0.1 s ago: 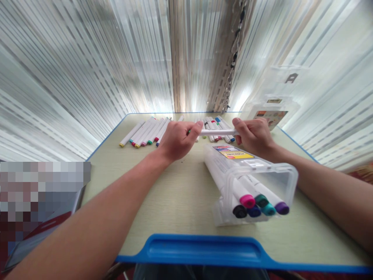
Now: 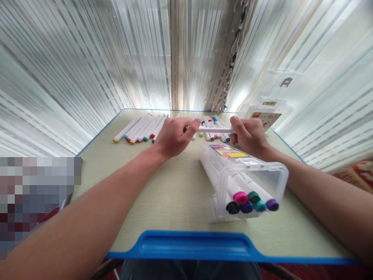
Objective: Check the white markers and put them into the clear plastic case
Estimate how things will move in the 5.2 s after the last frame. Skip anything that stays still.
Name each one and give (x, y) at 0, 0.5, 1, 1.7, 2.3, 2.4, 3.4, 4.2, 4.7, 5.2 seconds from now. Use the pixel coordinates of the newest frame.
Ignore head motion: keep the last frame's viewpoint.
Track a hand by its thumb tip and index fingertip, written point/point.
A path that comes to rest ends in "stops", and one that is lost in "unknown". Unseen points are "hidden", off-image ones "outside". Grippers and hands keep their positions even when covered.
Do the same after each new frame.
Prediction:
white marker with green ends: (212, 130) (215, 127) (214, 113) (222, 116) (225, 116) (223, 116) (222, 115) stops
left hand: (201, 121)/(188, 140) (205, 122)/(191, 134) (201, 115)/(189, 125) (199, 111)/(193, 132) (201, 116)/(201, 118) (199, 117)/(200, 117) (191, 115)/(197, 112) (192, 113)/(194, 112) (196, 116)/(195, 114) (197, 119)/(195, 115)
right hand: (231, 117)/(236, 143) (233, 115)/(232, 140) (242, 95)/(242, 118) (252, 109)/(245, 130) (257, 107)/(247, 125) (254, 108)/(246, 118) (257, 113)/(249, 113) (251, 114)/(247, 113) stops

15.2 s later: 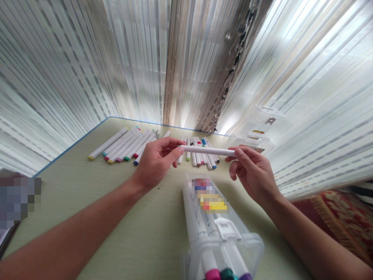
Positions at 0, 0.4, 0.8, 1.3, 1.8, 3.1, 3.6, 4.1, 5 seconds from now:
white marker with green ends: (208, 150) (208, 151) (208, 151) (208, 151) (208, 151) (210, 162) (198, 154) (203, 159) (203, 159)
left hand: (187, 150)/(187, 146) (186, 147)/(187, 146) (187, 149)/(187, 147) (185, 149)/(185, 146) (184, 145)/(185, 146) (206, 179)/(213, 161) (181, 147)/(180, 147) (192, 156)/(188, 156) (195, 170)/(195, 154)
right hand: (235, 151)/(230, 151) (235, 152)/(232, 150) (234, 154)/(231, 150) (229, 159)/(229, 151) (231, 163)/(231, 155) (216, 166)/(216, 161) (221, 170)/(221, 164) (233, 178)/(234, 168) (218, 171)/(216, 166)

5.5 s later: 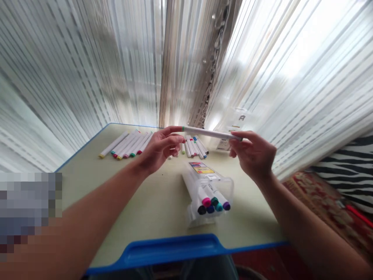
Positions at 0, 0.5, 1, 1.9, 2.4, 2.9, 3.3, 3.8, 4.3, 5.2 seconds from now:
white marker with green ends: (210, 133) (221, 159) (239, 203) (216, 190) stops
left hand: (184, 140)/(186, 130) (171, 133)/(180, 137) (172, 137)/(182, 142) (176, 140)/(185, 146) (177, 142)/(183, 149) (176, 143)/(163, 152) (156, 136)/(144, 142) (158, 142)/(154, 146) (162, 147)/(159, 145) (159, 148)/(158, 146)

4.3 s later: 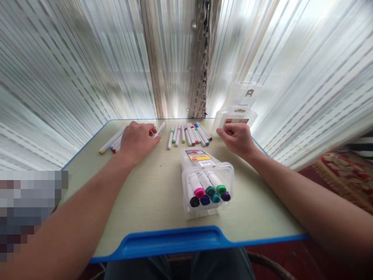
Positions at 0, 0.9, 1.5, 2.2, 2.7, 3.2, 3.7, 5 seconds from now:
white marker with peach ends: (159, 131) (159, 131) (157, 133) (157, 131) (159, 123) stops
left hand: (160, 137)/(156, 136) (157, 139)/(156, 137) (158, 139)/(155, 136) (161, 140)/(160, 136) (165, 133)/(165, 135) (171, 136)/(169, 136) stops

